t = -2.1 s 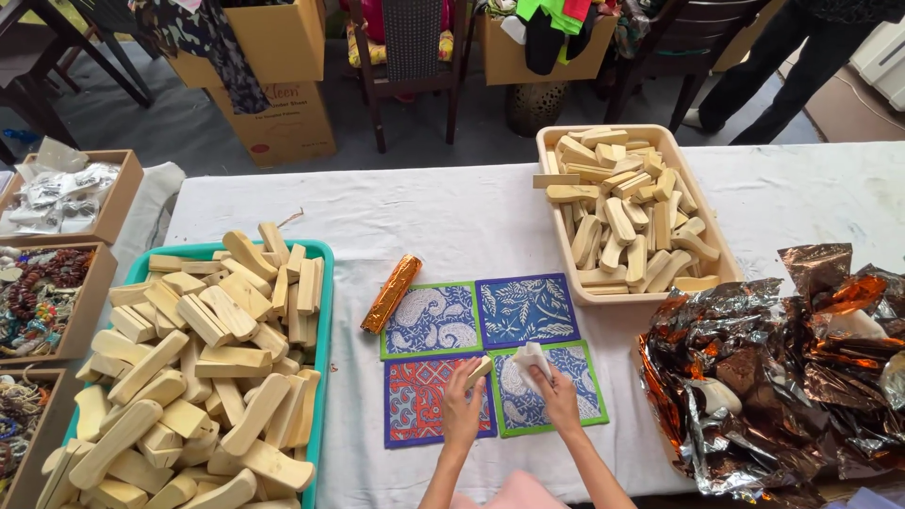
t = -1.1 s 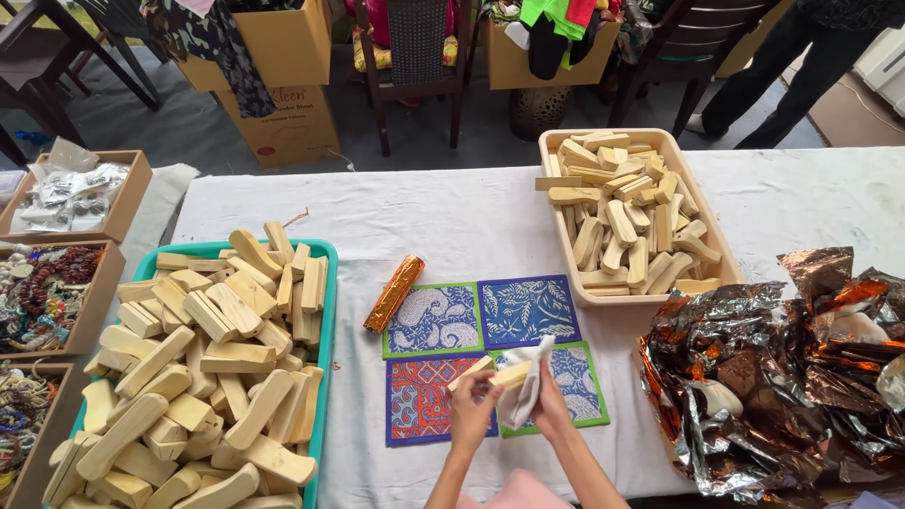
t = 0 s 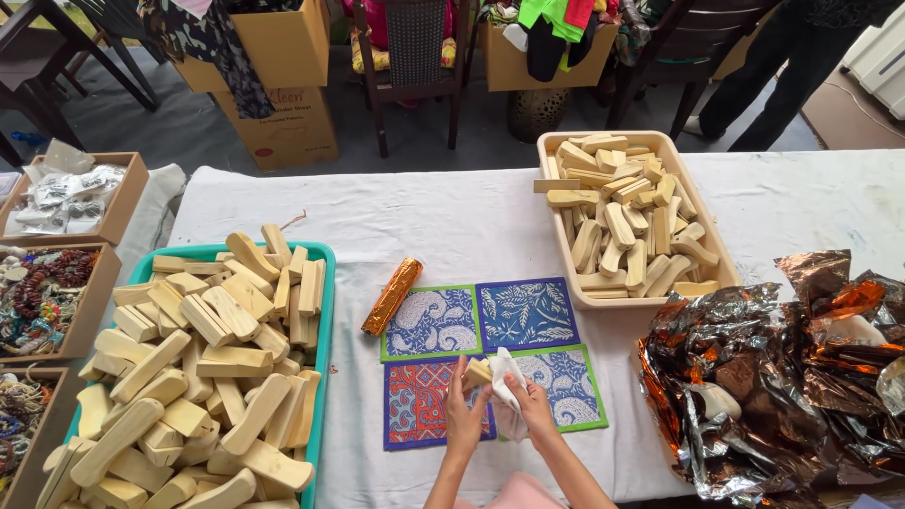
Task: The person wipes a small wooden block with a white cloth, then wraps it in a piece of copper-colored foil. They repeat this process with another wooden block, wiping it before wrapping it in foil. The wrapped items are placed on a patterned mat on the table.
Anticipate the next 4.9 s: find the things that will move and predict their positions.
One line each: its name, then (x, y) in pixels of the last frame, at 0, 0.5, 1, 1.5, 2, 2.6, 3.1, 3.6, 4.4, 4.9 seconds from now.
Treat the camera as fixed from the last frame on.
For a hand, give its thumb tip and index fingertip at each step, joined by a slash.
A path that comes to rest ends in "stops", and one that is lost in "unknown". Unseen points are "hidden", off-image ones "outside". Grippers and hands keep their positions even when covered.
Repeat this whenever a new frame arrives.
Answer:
white cloth: (508, 389) (535, 360) (514, 359) (502, 377) (523, 355) (502, 388) (532, 355) (509, 375) (542, 362) (501, 392)
small wooden block: (481, 372) (538, 394) (516, 391) (476, 377) (526, 390) (474, 363) (523, 383) (499, 400) (530, 399) (491, 362)
left hand: (491, 388)/(462, 357) (536, 417)/(518, 374) (521, 407)/(471, 361) (495, 391)/(460, 353) (528, 412)/(494, 366) (492, 390)/(458, 356) (512, 400)/(511, 376) (517, 407)/(479, 364) (516, 403)/(510, 379) (496, 400)/(470, 369)
right hand: (509, 375)/(498, 377) (545, 351)/(534, 350) (523, 357)/(510, 354) (507, 374)/(497, 375) (532, 355)/(528, 347) (506, 376)/(496, 375) (540, 352)/(532, 349) (519, 369)/(507, 368) (546, 362)/(535, 362) (509, 381)/(499, 378)

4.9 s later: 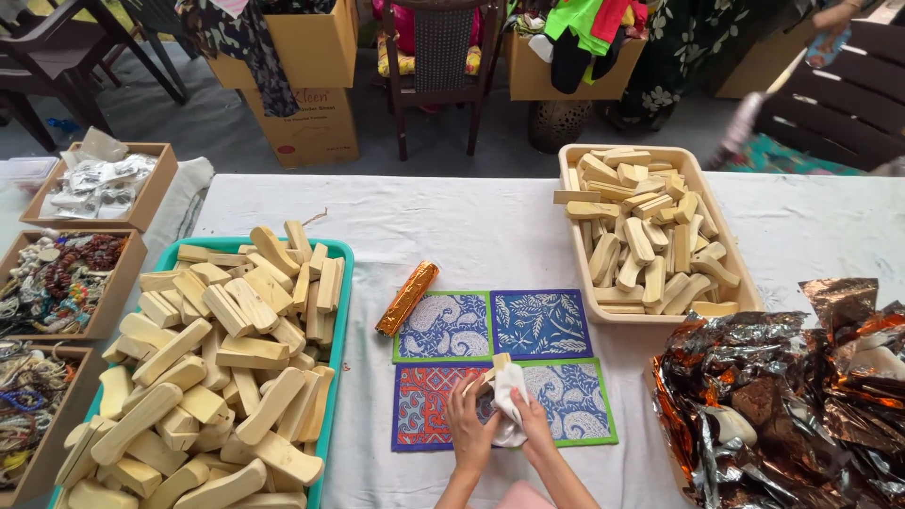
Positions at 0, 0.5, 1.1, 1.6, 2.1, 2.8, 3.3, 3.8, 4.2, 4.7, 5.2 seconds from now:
white cloth: (509, 399) (553, 388) (540, 367) (522, 395) (548, 370) (524, 402) (533, 399) (664, 355) (649, 386) (654, 396) (654, 396)
small wooden block: (502, 368) (520, 371) (497, 379) stops
small wooden block: (482, 380) (453, 376) (537, 401) (494, 382) (547, 411) (507, 372) (508, 397) (481, 373) stops
left hand: (503, 407)/(479, 374) (451, 388)/(444, 376) (538, 422)/(526, 396) (509, 401)/(474, 360) (546, 428)/(537, 397) (515, 409)/(485, 372) (513, 395)/(498, 380) (490, 378)/(477, 361) stops
right hand: (517, 389)/(507, 385) (568, 380)/(553, 375) (548, 373)/(532, 370) (526, 387)/(514, 389) (553, 372)/(540, 372) (521, 390)/(510, 386) (531, 399)/(528, 389) (638, 370)/(650, 358) (587, 391)/(615, 369) (618, 390)/(633, 369) (528, 390)/(546, 360)

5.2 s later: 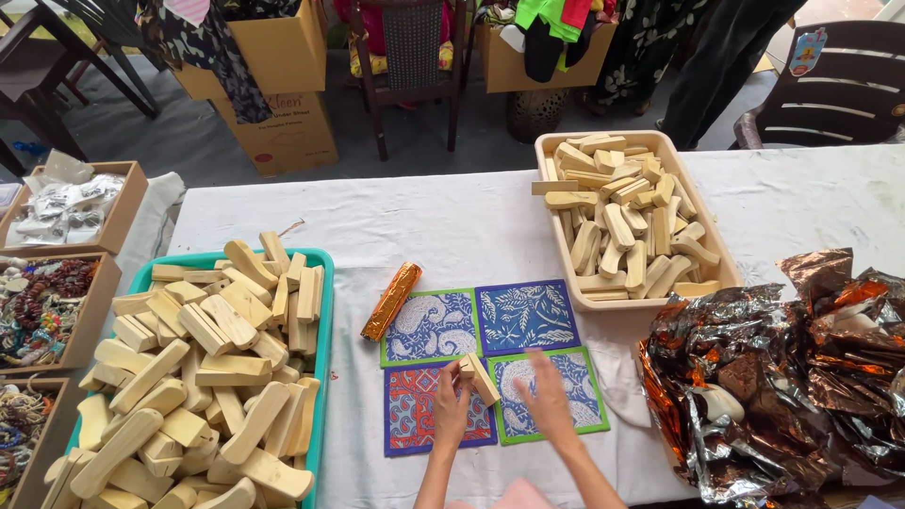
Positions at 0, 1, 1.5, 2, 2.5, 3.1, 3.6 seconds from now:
small wooden block: (465, 370) (465, 369) (479, 378) (488, 379) (497, 377) (481, 382) (487, 383)
left hand: (472, 376)/(461, 361) (471, 373)/(459, 360) (475, 370)/(468, 359) (496, 377)/(477, 359) (493, 386)/(490, 355) (470, 392)/(467, 366) (471, 395)/(468, 369)
right hand: (515, 382)/(531, 351) (508, 392)/(510, 372) (500, 382)/(504, 362) (496, 404)/(504, 376) (504, 393)/(502, 354) (499, 388)/(493, 364) (506, 390)/(499, 364)

